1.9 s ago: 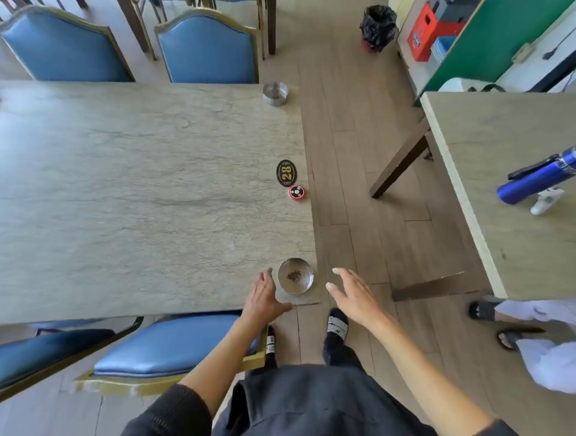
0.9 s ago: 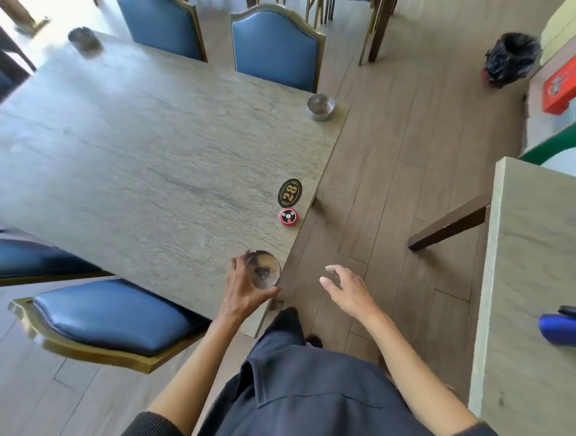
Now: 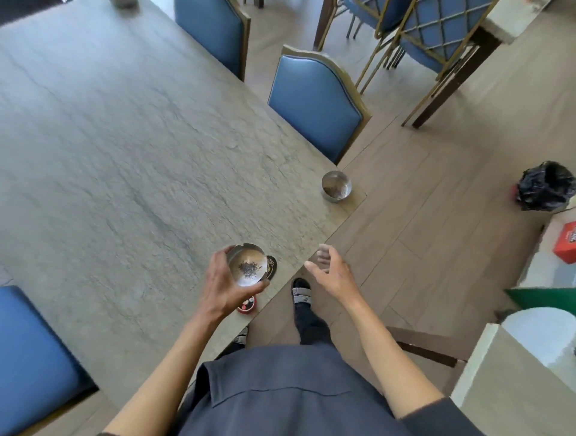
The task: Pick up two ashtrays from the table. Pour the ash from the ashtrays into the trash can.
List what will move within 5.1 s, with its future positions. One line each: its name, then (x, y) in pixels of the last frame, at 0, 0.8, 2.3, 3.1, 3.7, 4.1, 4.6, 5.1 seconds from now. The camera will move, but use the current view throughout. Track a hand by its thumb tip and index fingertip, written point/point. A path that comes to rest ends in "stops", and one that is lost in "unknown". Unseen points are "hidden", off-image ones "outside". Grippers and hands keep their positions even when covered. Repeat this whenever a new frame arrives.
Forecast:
round metal ashtray: (247, 265) (281, 243) (369, 208) (489, 144) (545, 89) outside outside outside
round metal ashtray: (336, 186) (333, 185) (434, 239) (535, 197) outside outside outside outside
left hand: (267, 284)/(236, 249) (306, 255)/(262, 233) (377, 232)/(360, 196) (484, 168)/(483, 135) (541, 108)/(539, 88) outside outside outside
right hand: (306, 263)/(320, 247) (324, 201)/(343, 171) (413, 244)/(450, 228) (519, 193)/(554, 192) (567, 141)/outside outside outside outside

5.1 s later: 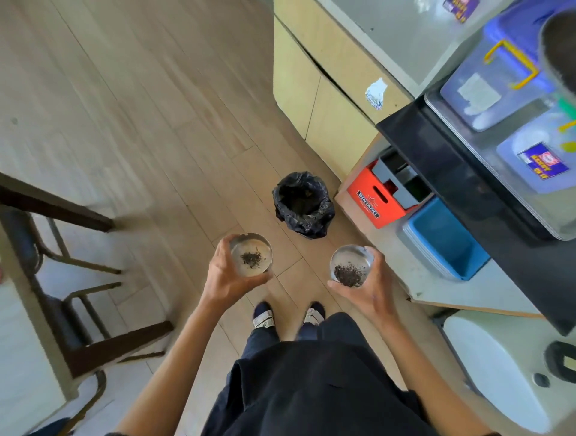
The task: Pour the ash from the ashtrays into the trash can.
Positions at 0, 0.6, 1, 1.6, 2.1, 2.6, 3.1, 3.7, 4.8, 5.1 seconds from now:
round metal ashtray: (251, 255) (277, 181) (279, 180) (287, 183) (284, 185) (283, 187) (284, 187) (285, 188) (299, 189) (298, 193)
round metal ashtray: (351, 266) (335, 189) (320, 188) (310, 189) (307, 188) (308, 192) (310, 196) (310, 195) (324, 181) (323, 181)
left hand: (272, 273)/(242, 236) (292, 195)/(269, 170) (288, 191)/(275, 171) (288, 195)/(287, 175) (284, 196)/(285, 178) (283, 197)/(285, 178) (284, 198)/(285, 178) (284, 199)/(286, 179) (293, 199)/(305, 182) (292, 201)/(307, 187)
right hand: (329, 285)/(364, 247) (323, 203)/(342, 178) (310, 198)/(327, 181) (307, 200)/(311, 179) (308, 200)/(307, 180) (310, 204)/(307, 183) (310, 208)/(306, 186) (309, 206)/(306, 185) (318, 192)/(325, 173) (318, 193)/(324, 174)

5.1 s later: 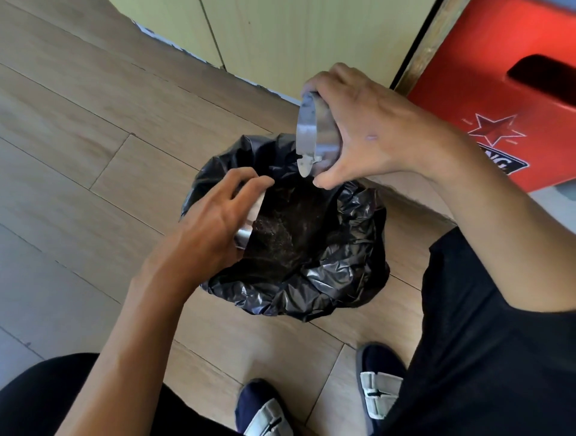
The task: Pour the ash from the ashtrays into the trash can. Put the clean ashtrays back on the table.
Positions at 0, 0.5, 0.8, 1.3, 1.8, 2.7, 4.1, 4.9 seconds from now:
round metal ashtray: (249, 216) (257, 223) (252, 212) (202, 217) (178, 297) hidden hidden hidden
round metal ashtray: (318, 135) (316, 138) (311, 141) (311, 168) (321, 222) hidden hidden hidden
left hand: (244, 249)/(272, 182) (236, 242)/(268, 184) (259, 253)/(250, 177) (226, 256)/(195, 181) (216, 353)/(155, 254) unknown
right hand: (318, 187)/(310, 104) (318, 191)/(307, 109) (314, 194)/(295, 98) (329, 220)/(301, 139) (306, 290)/(326, 180) unknown

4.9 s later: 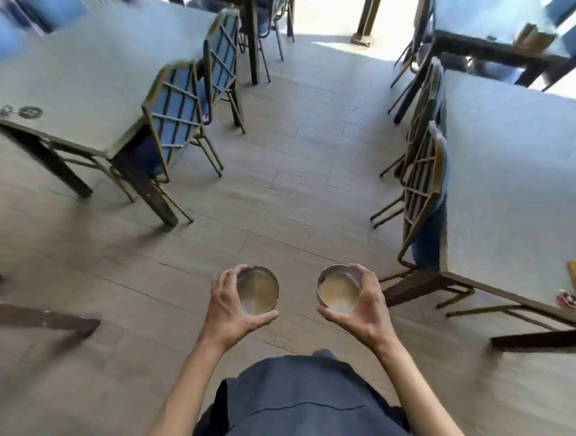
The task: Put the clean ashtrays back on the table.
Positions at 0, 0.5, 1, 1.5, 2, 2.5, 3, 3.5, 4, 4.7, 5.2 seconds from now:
round metal ashtray: (256, 290) (189, 256) (128, 237) (27, 218) outside outside (3, 84) (51, 98) (99, 109) stops
round metal ashtray: (340, 289) (257, 218) (184, 190) (83, 173) (56, 138) (66, 98) (61, 91) (68, 110) (91, 108) (106, 104) (103, 102)
left hand: (279, 317)/(248, 265) (217, 263)/(171, 242) (157, 237)/(105, 229) (50, 217)/(11, 211) (11, 177)/outside outside outside/(13, 79) (36, 102)/(60, 94) (89, 116)/(104, 101) (93, 118)/(103, 102) (91, 119)/(98, 97)
right hand: (319, 310)/(348, 265) (249, 244)/(254, 201) (180, 212)/(182, 175) (78, 195)/(87, 160) (45, 153)/(62, 130) (52, 110)/(74, 93) (34, 90)/(77, 88) (47, 111)/(82, 106) (73, 111)/(104, 103) (88, 107)/(120, 99) (84, 107)/(116, 98)

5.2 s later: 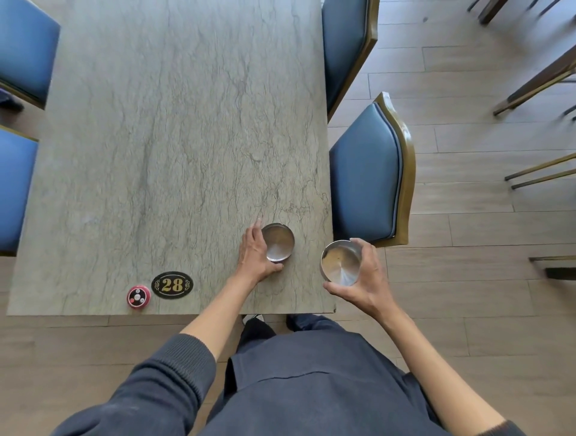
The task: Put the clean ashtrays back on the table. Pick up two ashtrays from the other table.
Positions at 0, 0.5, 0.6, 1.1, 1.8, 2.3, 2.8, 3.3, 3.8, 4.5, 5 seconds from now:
round metal ashtray: (342, 263) (284, 268) (262, 275) (124, 333) (61, 295) (67, 262) (83, 243) (88, 241) stops
left hand: (283, 268)/(257, 221) (262, 278)/(266, 273) (248, 292)/(249, 283) (103, 348)/(109, 336) (40, 311)/(43, 297) (41, 270)/(46, 259) (57, 254)/(61, 244) (64, 252)/(66, 238) (58, 254)/(60, 246) (102, 313)/(110, 306) (204, 352)/(215, 331)
right hand: (326, 287)/(349, 243) (264, 294)/(287, 245) (240, 302)/(264, 252) (117, 336)/(129, 325) (62, 292)/(73, 288) (72, 275)/(74, 273) (75, 285)/(79, 283) (81, 286)/(83, 284) (86, 292)/(92, 290) (140, 327)/(143, 325) (256, 399)/(265, 389)

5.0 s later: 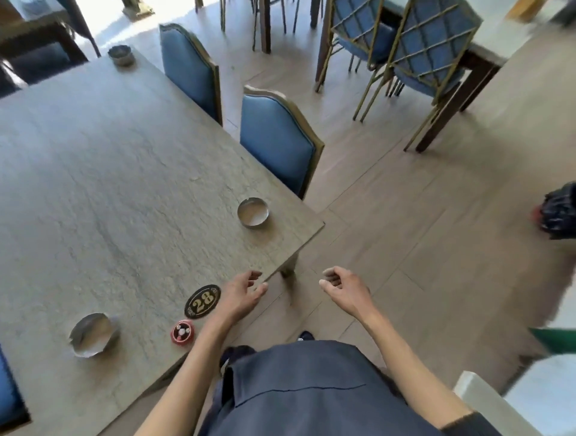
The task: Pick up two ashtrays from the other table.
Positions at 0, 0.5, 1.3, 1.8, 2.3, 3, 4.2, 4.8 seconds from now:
left hand: (266, 284)/(262, 274) (329, 228)/(325, 222) (380, 152)/(369, 150) (355, 106)/(337, 102) (272, 45)/(250, 45) outside/(166, 9) (127, 28)/(104, 44) (117, 32)/(109, 53)
right hand: (322, 281)/(323, 276) (372, 234)/(373, 232) (414, 157)/(412, 156) (389, 104)/(386, 99) (308, 26)/(306, 28) outside outside outside/(76, 3)

